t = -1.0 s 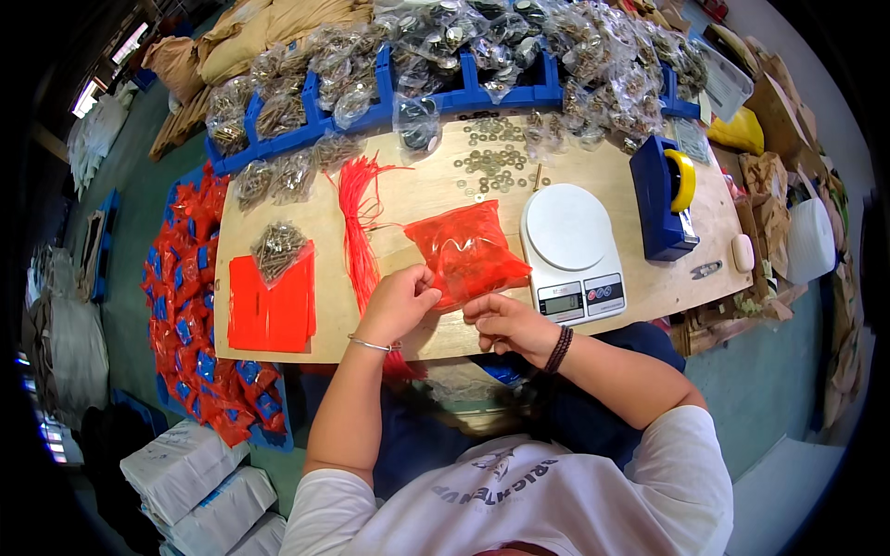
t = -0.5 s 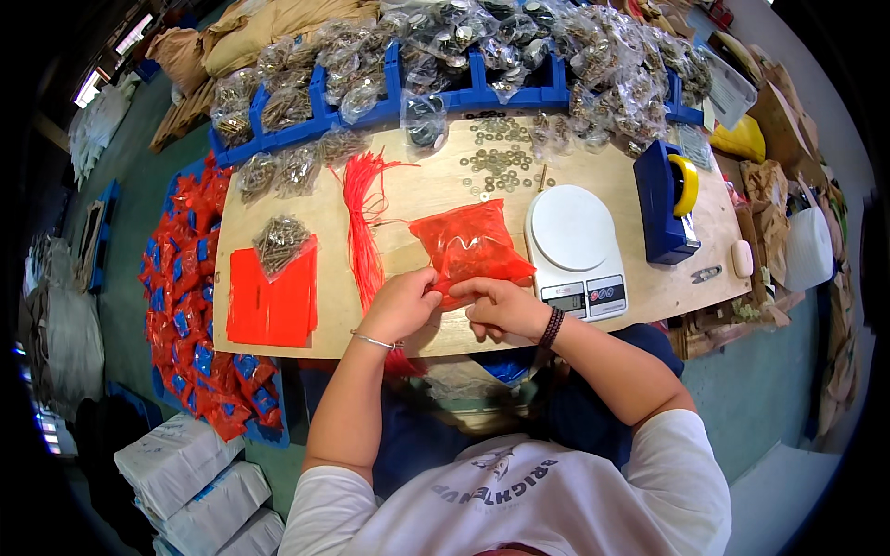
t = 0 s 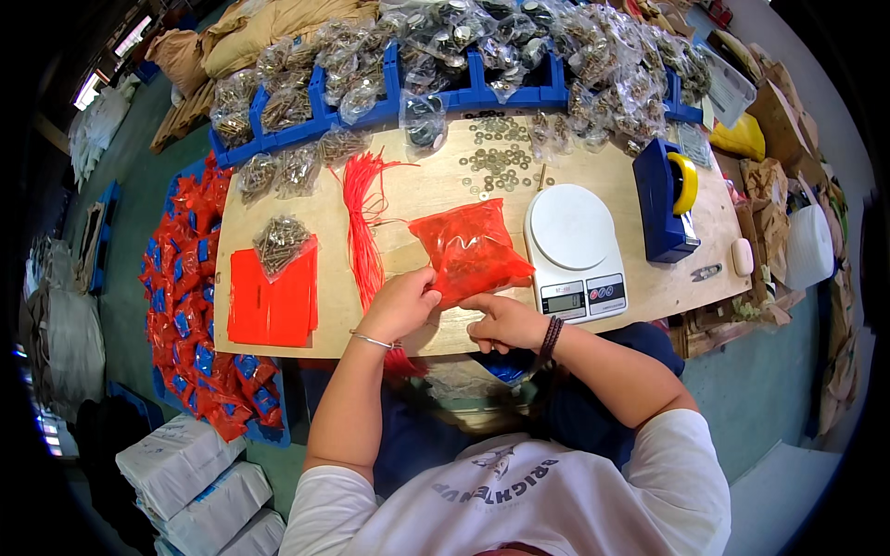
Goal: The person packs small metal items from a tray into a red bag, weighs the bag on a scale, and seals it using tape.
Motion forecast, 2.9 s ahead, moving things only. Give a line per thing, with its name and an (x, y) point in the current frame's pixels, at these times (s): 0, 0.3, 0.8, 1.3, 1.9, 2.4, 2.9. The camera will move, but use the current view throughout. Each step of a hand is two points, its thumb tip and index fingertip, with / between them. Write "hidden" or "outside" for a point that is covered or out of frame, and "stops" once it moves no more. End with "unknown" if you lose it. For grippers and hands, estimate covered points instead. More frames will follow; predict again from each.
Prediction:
left hand: (437, 294)/(428, 290) (437, 295)/(428, 292) (436, 297)/(429, 290) (464, 267)/(448, 232) (464, 267)/(455, 232) (454, 284)/(452, 243) (427, 258)/(427, 235)
right hand: (470, 328)/(461, 310) (479, 313)/(470, 304) (485, 300)/(474, 294) (519, 245)/(510, 225) (505, 264)/(487, 227) (493, 234)/(485, 211) (486, 309)/(490, 286)

